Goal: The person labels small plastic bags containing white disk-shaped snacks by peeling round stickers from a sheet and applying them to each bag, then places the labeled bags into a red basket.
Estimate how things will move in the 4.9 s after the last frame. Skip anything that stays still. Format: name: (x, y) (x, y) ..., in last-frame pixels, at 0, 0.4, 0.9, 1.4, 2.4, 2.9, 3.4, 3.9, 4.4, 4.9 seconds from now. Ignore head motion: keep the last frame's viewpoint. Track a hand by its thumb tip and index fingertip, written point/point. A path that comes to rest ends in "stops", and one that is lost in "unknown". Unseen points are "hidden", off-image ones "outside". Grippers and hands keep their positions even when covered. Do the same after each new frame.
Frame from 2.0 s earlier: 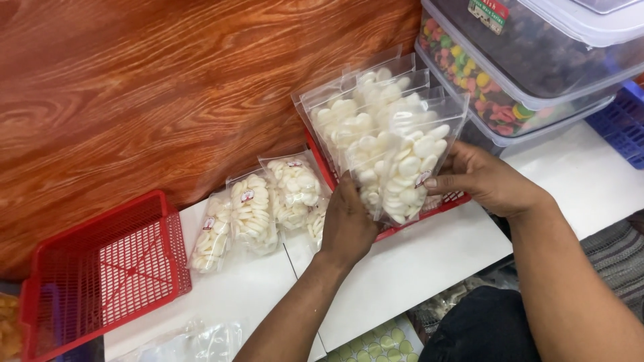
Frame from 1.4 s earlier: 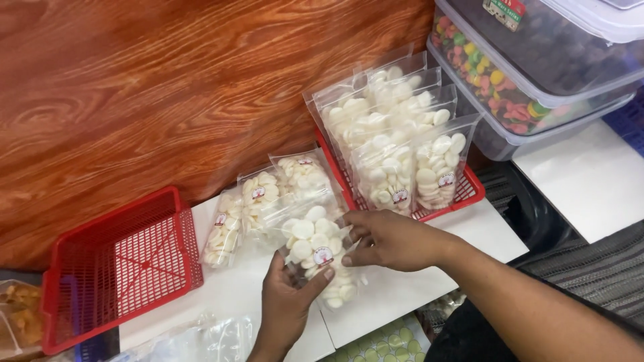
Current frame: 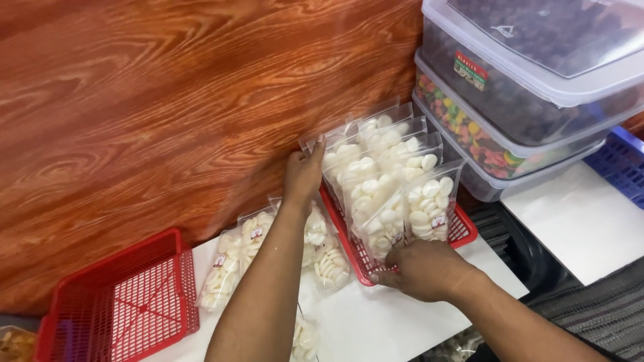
clear bag of white disk snacks: (303, 339) (303, 339) (303, 339) (303, 339) (301, 338) (324, 331) (319, 347) (336, 286) (345, 228) (366, 227)
clear bag of white disk snacks: (380, 225) (380, 225) (380, 225) (380, 225) (380, 225) (380, 225) (367, 228) (373, 219) (383, 199) (368, 210)
left hand: (323, 134)/(320, 161) (331, 152)/(344, 155) (342, 139)/(352, 163) (291, 267)/(279, 266) (299, 344)/(252, 323) (331, 331)/(306, 298) outside/(257, 310) (349, 310)/(318, 271) (360, 242)/(331, 217) (379, 260)/(368, 250)
right hand: (373, 278)/(392, 270) (364, 279)/(380, 272) (362, 278)/(375, 258) (360, 275)/(369, 252) (366, 272)/(374, 261) (366, 272)/(377, 264) (369, 259)/(380, 268) (386, 259)/(380, 258) (388, 276)/(384, 235) (386, 261)/(389, 232)

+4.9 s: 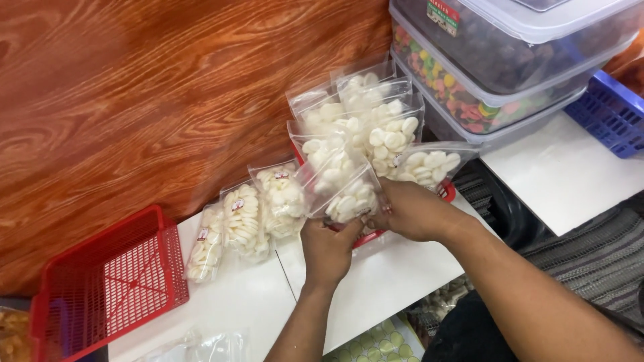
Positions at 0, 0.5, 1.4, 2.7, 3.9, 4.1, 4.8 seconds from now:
clear bag of white disk snacks: (347, 194) (354, 193) (347, 191) (320, 225) (274, 201) stops
clear bag of white disk snacks: (428, 167) (428, 167) (428, 167) (428, 167) (421, 176) (421, 183) (416, 180)
clear bag of white disk snacks: (392, 141) (393, 154) (397, 155) (392, 160) (396, 151) (396, 156) (394, 151)
left hand: (360, 225)/(350, 216) (366, 225)/(348, 206) (363, 211)/(310, 179) (362, 302)/(342, 285) (380, 150)/(381, 141) (384, 149)/(385, 145) (363, 146)/(363, 161)
right hand: (364, 225)/(369, 197) (378, 213)/(384, 202) (377, 206)/(386, 202) (353, 278)/(330, 235) (416, 209)/(409, 175) (420, 210)/(414, 181) (422, 185)/(432, 172)

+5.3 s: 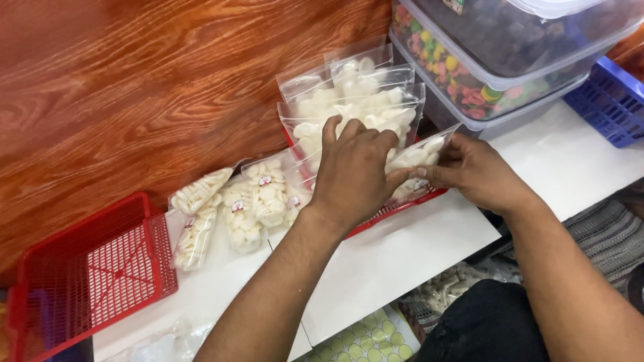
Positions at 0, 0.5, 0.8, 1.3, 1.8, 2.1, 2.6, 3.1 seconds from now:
clear bag of white disk snacks: (417, 164) (407, 164) (408, 165) (410, 181) (410, 178) (417, 175) (413, 177) (419, 159)
clear bag of white disk snacks: (393, 125) (393, 125) (393, 125) (393, 125) (400, 134) (399, 135) (411, 120) (409, 116)
left hand: (417, 174)/(392, 155) (397, 168)/(383, 148) (398, 167)/(383, 147) (428, 165)/(385, 158) (369, 150)/(382, 139) (389, 148)/(375, 135) (422, 128)/(403, 114) (403, 169)/(406, 139)
right hand: (418, 172)/(426, 160) (411, 195)/(411, 165) (413, 191)/(411, 164) (417, 196)/(417, 164) (416, 196)/(409, 176) (422, 192)/(416, 169) (408, 197)/(402, 177) (413, 189)/(408, 156)

